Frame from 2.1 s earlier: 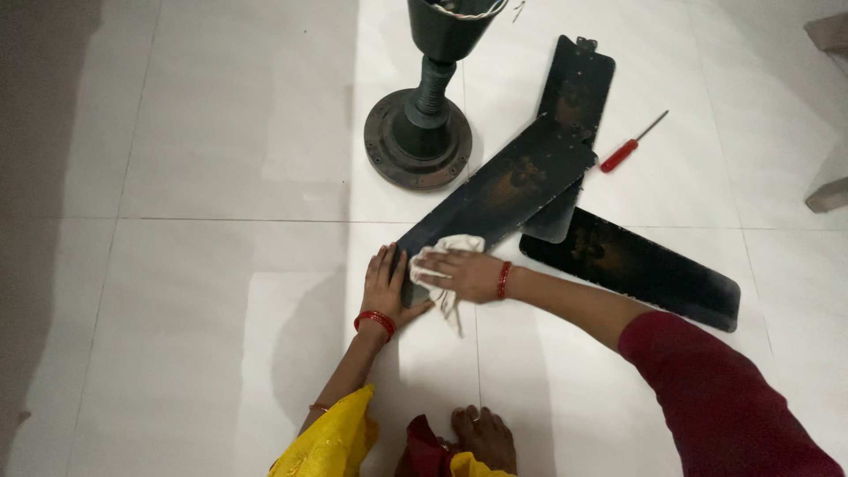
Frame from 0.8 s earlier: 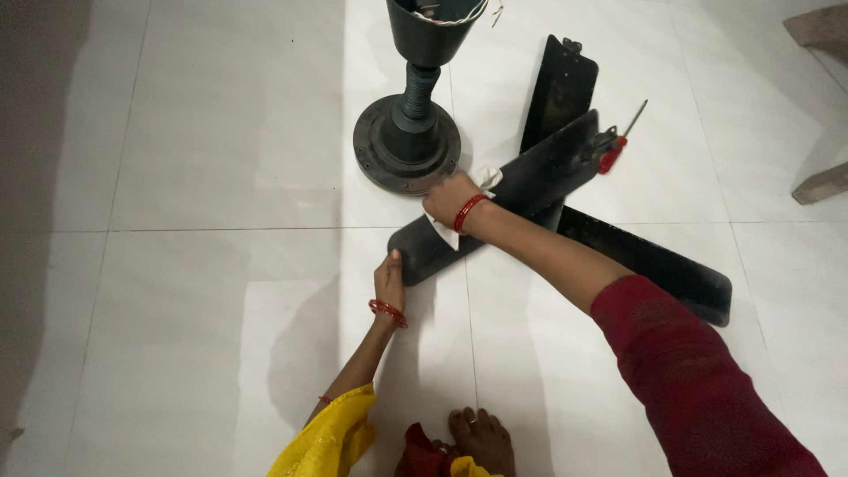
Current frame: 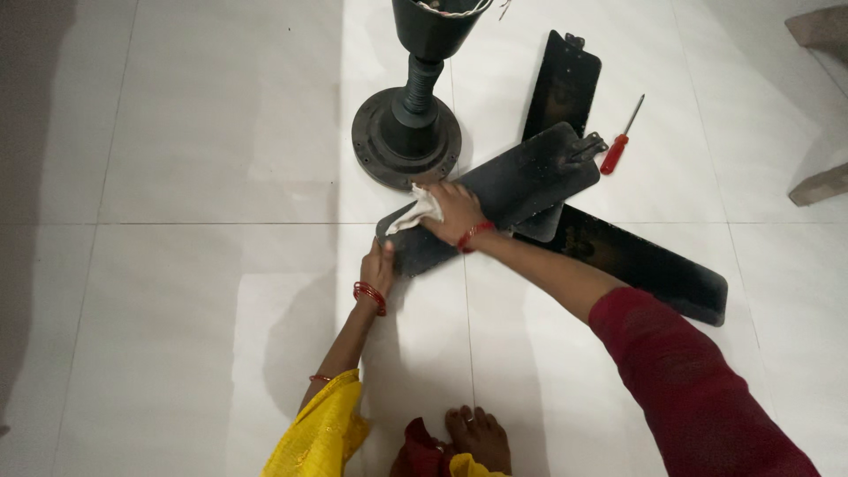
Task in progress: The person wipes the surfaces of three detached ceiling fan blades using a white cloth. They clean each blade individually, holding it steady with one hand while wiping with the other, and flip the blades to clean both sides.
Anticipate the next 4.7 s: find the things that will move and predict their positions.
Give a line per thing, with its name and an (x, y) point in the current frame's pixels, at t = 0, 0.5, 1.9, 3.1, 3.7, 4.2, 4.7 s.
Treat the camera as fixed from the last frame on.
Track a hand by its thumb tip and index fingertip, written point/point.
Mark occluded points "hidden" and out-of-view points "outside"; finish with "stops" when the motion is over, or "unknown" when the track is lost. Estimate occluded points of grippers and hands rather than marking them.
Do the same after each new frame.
white cloth: (421, 209) (404, 217) (390, 242) (495, 199) (484, 190) (435, 227) (483, 198)
left hand: (387, 243)/(384, 236) (396, 257)/(388, 233) (403, 255)/(377, 220) (416, 252)/(370, 223) (417, 255)/(384, 223) (438, 271)/(408, 225) (443, 291)/(437, 241)
right hand: (421, 221)/(424, 188) (417, 230)/(393, 204) (410, 257)/(381, 229) (499, 222)/(497, 185) (497, 213)/(481, 174) (459, 239)/(419, 215) (498, 224)/(475, 186)

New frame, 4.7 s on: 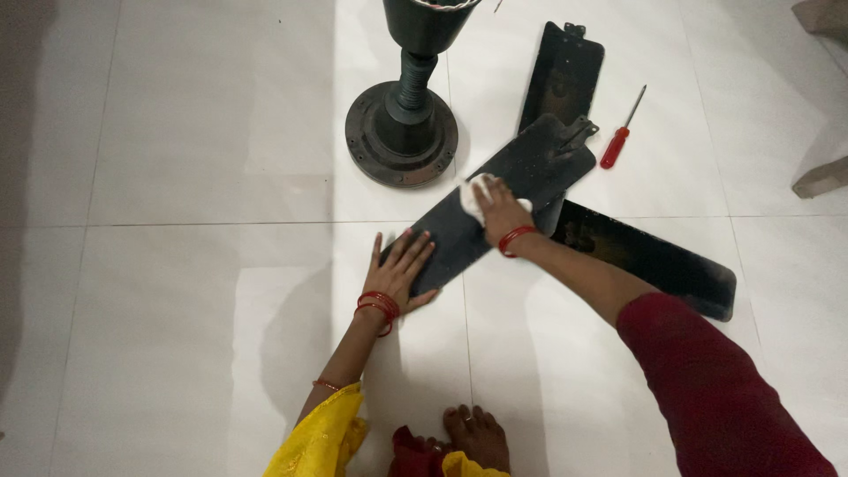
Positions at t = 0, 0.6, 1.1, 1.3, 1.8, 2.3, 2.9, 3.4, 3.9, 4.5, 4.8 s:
white cloth: (481, 195) (487, 194) (461, 213) (484, 189) (462, 211) (481, 203) (496, 200) (481, 194) (516, 150) (529, 159) (540, 160)
black fan blade: (485, 205) (473, 212) (470, 214) (467, 217) (464, 220) (457, 228) (450, 233) (448, 234) (445, 233) stops
left hand: (441, 291)/(435, 240) (448, 294)/(425, 251) (442, 285)/(433, 247) (440, 286)/(429, 247) (450, 281)/(439, 233) (438, 290)/(434, 230) (426, 296)/(435, 236) (425, 270)/(446, 220) stops
right hand: (497, 222)/(473, 183) (502, 218)/(482, 177) (489, 226)/(451, 200) (500, 213)/(477, 176) (484, 228)/(451, 197) (497, 229)/(474, 192) (501, 220)/(482, 183) (482, 208)/(452, 184) (515, 162)/(514, 129) (543, 172)/(532, 141) (546, 185)/(545, 147)

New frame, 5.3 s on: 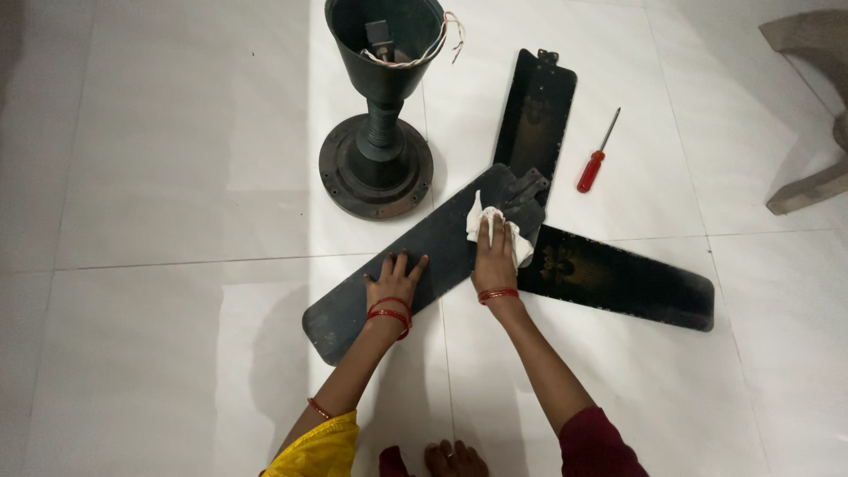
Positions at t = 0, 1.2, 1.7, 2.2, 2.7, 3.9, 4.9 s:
white cloth: (493, 228) (456, 223) (488, 193) (495, 178) (508, 192) (488, 215) (433, 243)
left hand: (398, 322)/(426, 256) (406, 332)/(425, 257) (401, 325)/(426, 255) (399, 322)/(423, 257) (396, 328)/(424, 258) (398, 326)/(423, 260) (416, 330)/(387, 274)
right hand: (490, 253)/(488, 215) (459, 239)/(432, 213) (505, 205)/(477, 183) (503, 199)/(486, 170) (524, 212)/(501, 191) (504, 242)/(473, 226) (450, 263)/(408, 240)

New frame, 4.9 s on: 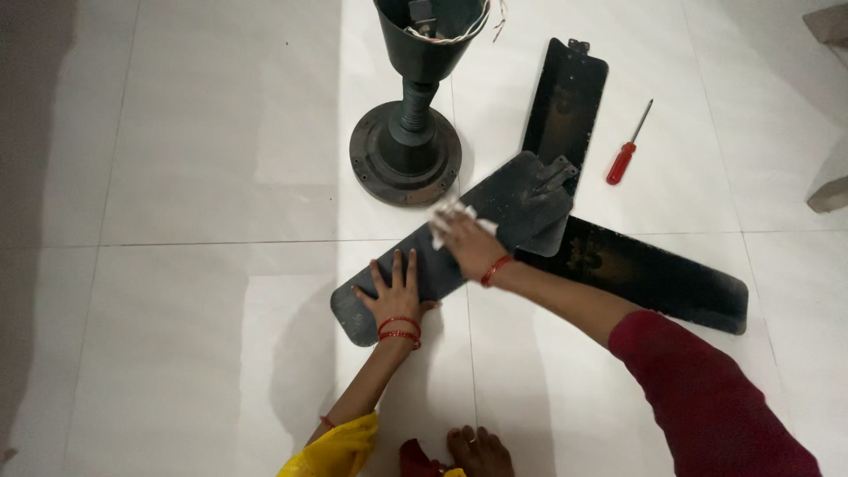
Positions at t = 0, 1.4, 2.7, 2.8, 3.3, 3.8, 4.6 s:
white cloth: (457, 224) (430, 236) (429, 230) (420, 232) (444, 240) (433, 255) (477, 193)
black fan blade: (454, 246) (488, 205) (502, 200) (502, 199) (497, 199) (507, 191) (491, 210)
left hand: (438, 309)/(411, 253) (431, 288)/(400, 248) (436, 291)/(383, 246) (434, 292)/(383, 247) (434, 289)/(378, 249) (427, 294)/(410, 248) (442, 294)/(432, 263)
right hand: (473, 244)/(432, 220) (449, 259)/(419, 243) (427, 255)/(407, 222) (420, 269)/(400, 239) (465, 264)/(434, 247) (460, 270)/(427, 263) (487, 221)/(466, 195)

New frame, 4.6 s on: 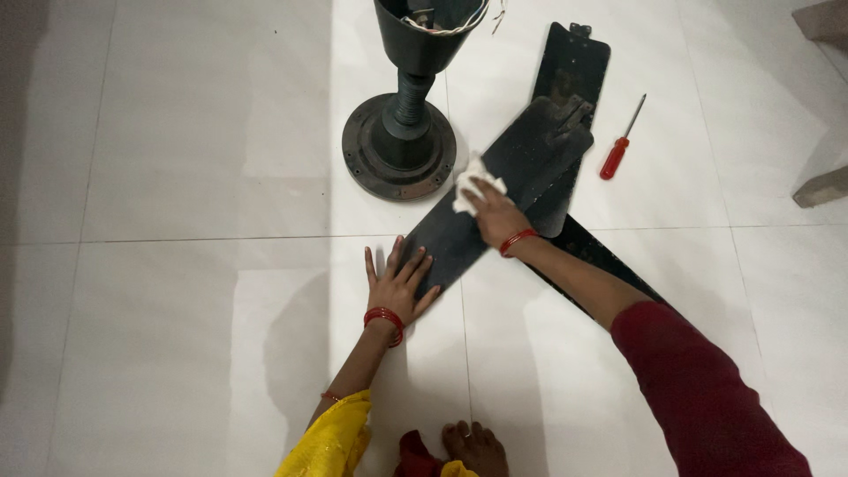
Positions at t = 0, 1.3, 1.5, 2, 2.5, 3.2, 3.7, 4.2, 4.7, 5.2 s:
white cloth: (474, 187) (475, 202) (491, 196) (468, 209) (469, 208) (494, 190) (502, 153) (500, 176) (433, 238) (434, 236)
black fan blade: (489, 204) (457, 226) (455, 233) (446, 239) (437, 248) stops
left hand: (439, 289)/(429, 257) (444, 301)/(428, 253) (443, 307)/(420, 260) (445, 294)/(424, 250) (435, 301)/(427, 249) (438, 302)/(431, 250) (440, 300)/(433, 249) (439, 301)/(431, 249) (429, 316)/(417, 249) (426, 321)/(394, 260)
right hand: (485, 216)/(463, 189) (495, 237)/(465, 206) (501, 231)/(477, 199) (488, 235)/(454, 210) (489, 229)/(457, 210) (517, 209)/(488, 195) (498, 185)/(491, 150) (523, 201)/(497, 178) (459, 257)/(436, 242) (460, 261)/(430, 241)

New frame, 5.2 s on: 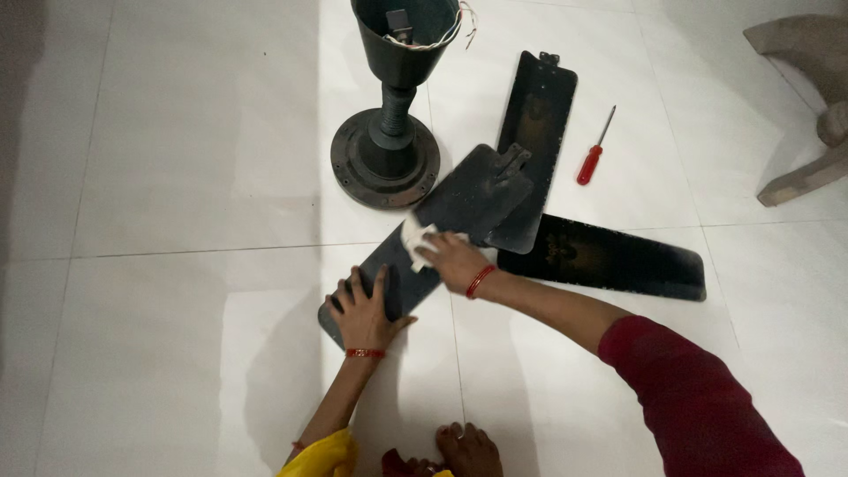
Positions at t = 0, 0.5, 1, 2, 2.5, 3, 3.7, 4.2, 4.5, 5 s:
white cloth: (421, 242) (409, 259) (424, 255) (452, 246) (482, 208) (516, 162) (495, 211) (488, 199) (494, 188) (520, 215)
black fan blade: (428, 248) (434, 243) (455, 223) (500, 175) (518, 139) (527, 97) stops
black fan blade: (535, 135) (535, 135) (535, 135) (535, 135) (535, 135) (535, 135) (563, 132) (556, 127) (557, 121) (559, 114)
left hand: (417, 325)/(384, 267) (415, 314)/(388, 269) (418, 309)/(375, 270) (441, 248)/(430, 233) (453, 245)/(451, 231) (440, 254)/(458, 257) (438, 263)/(459, 269) (436, 264)/(457, 273) stops
right hand: (448, 266)/(418, 248) (427, 295)/(408, 262) (406, 294)/(404, 266) (468, 300)/(454, 269) (482, 234)/(462, 210) (523, 180)/(509, 159) (492, 244)/(491, 215) (493, 217)/(484, 207) (497, 211)/(490, 200) (511, 223)/(514, 202)

